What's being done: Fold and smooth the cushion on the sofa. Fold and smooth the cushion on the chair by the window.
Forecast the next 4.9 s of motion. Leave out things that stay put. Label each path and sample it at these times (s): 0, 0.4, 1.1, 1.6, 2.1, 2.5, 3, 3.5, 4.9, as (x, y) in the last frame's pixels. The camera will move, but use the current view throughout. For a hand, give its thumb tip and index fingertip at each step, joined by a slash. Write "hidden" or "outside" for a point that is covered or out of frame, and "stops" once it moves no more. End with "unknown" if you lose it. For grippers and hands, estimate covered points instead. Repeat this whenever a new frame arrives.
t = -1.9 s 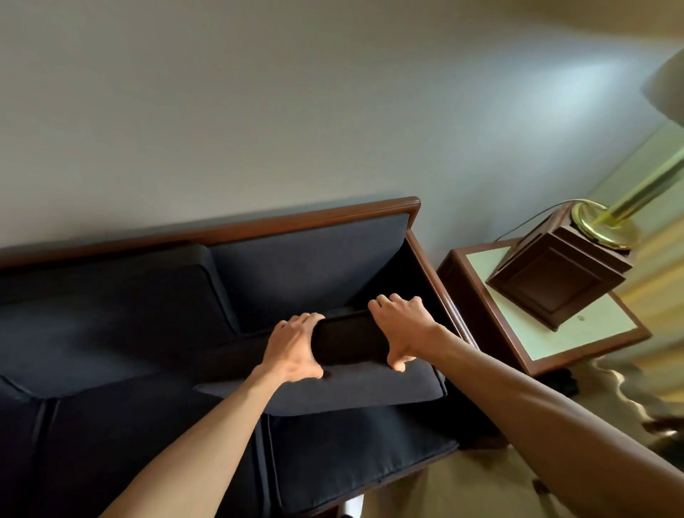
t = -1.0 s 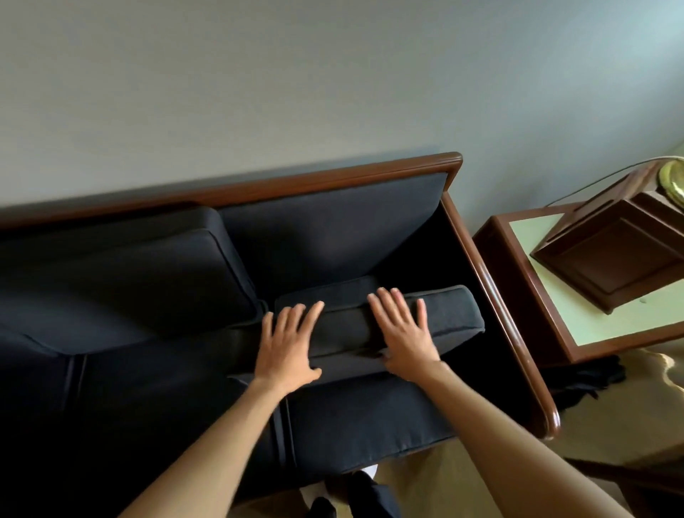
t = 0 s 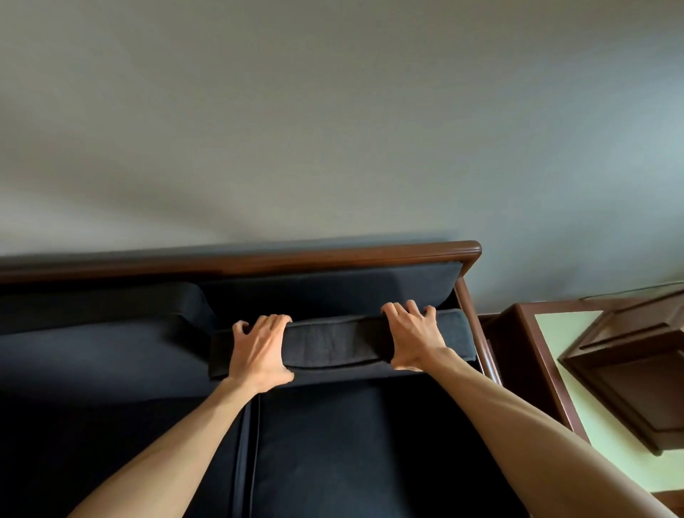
dark navy back cushion: (342, 348) (344, 337) (346, 325) (350, 321) (354, 337) (354, 337) (354, 337) hidden hidden
left hand: (288, 375)/(288, 324) (296, 359)/(294, 306) (302, 339)/(302, 284) (339, 336)/(338, 289) (329, 320)/(326, 291) (426, 318)/(417, 304) outside unknown
right hand: (392, 361)/(387, 314) (392, 346)/(383, 297) (396, 328)/(390, 275) (405, 320)/(386, 279) (396, 323)/(391, 291) (519, 332)/(499, 309) outside unknown

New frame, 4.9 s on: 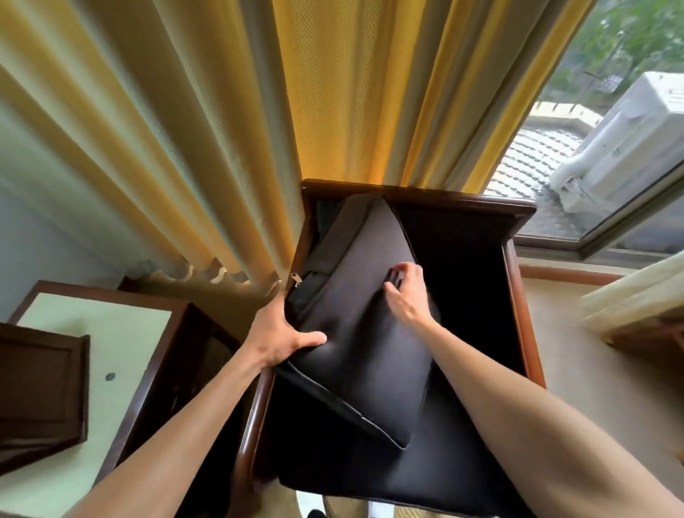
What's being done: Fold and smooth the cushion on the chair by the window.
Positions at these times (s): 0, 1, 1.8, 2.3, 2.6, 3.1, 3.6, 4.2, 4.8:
black leather-look back cushion: (361, 320) (380, 382) (419, 383) (401, 396) (404, 394) (432, 304) (415, 293) (417, 235) (416, 243)
left hand: (329, 339)/(305, 292) (419, 376)/(377, 302) (349, 422)/(327, 336) (368, 456)/(364, 366) (365, 447)/(365, 373) (383, 314)/(403, 268) (359, 310)/(382, 267) (388, 251)/(396, 205) (344, 251)/(340, 205)
right hand: (387, 286)/(393, 274) (461, 382)/(424, 315) (429, 394)/(405, 327) (451, 420)/(431, 348) (462, 408)/(439, 354) (482, 328)/(480, 291) (457, 316)/(455, 280) (462, 253)/(459, 215) (503, 277)/(515, 228)

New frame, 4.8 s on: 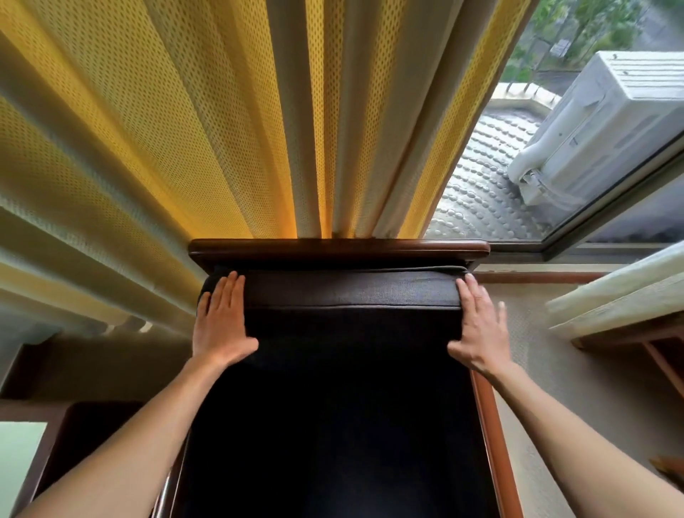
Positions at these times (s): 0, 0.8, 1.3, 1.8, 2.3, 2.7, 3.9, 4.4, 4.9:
black leather-look back cushion: (342, 315) (343, 323) (343, 317) (356, 333) (356, 333) hidden hidden hidden hidden
left hand: (249, 340)/(237, 276) (304, 342)/(307, 285) (286, 344)/(285, 278) (248, 333)/(231, 281) unknown
right hand: (452, 347)/(463, 283) (395, 346)/(406, 285) (415, 335)/(408, 279) (381, 331)/(378, 303) unknown

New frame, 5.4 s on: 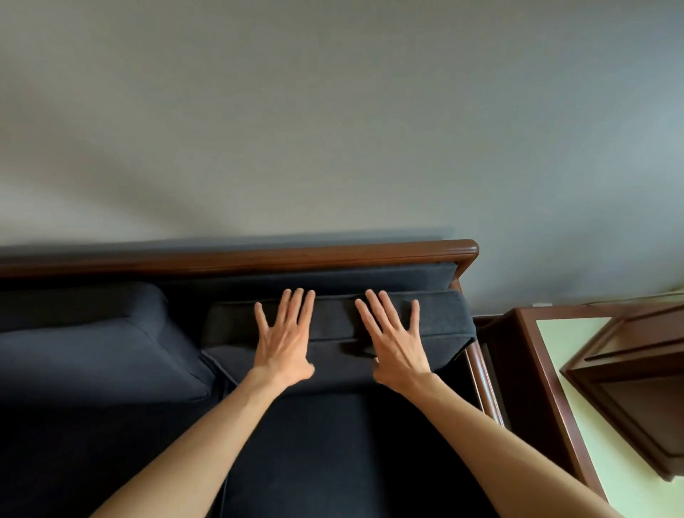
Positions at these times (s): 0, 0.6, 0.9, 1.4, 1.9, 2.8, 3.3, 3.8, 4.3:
dark navy back cushion: (340, 336) (342, 340) (362, 337) stops
dark navy back cushion: (96, 344) (96, 344) (96, 344) (96, 344) (58, 347) (63, 353) (37, 354) (15, 355) (4, 354)
left hand: (312, 365)/(308, 289) (272, 375)/(262, 304) (168, 356)/(152, 300) outside outside outside outside outside outside
right hand: (379, 365)/(365, 298) (402, 366)/(408, 299) (250, 346)/(243, 305) (2, 359)/(7, 299) (55, 362)/(54, 286) (65, 370)/(45, 295) (42, 371)/(49, 297) (44, 367)/(39, 293) (106, 370)/(111, 297)

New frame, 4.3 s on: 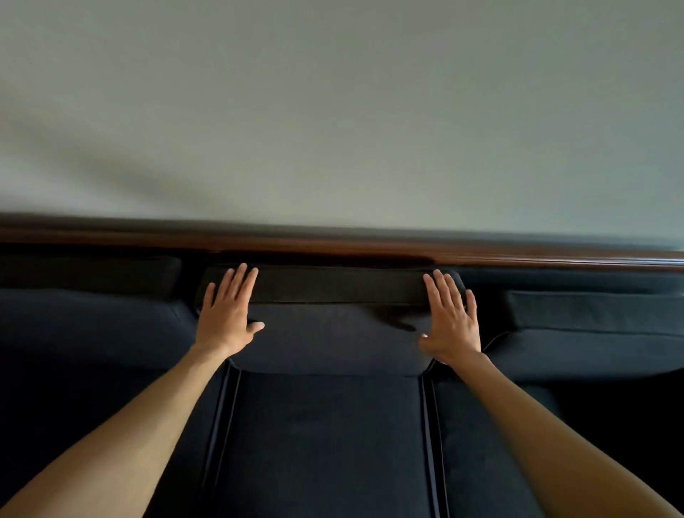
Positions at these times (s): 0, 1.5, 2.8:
dark navy back cushion: (333, 317) (207, 317) (207, 317)
dark navy back cushion: (91, 310) (121, 310) (124, 308)
left hand: (261, 325)/(249, 268) outside outside
right hand: (423, 340)/(431, 276) (115, 328)/(131, 262) (115, 334)/(119, 267)

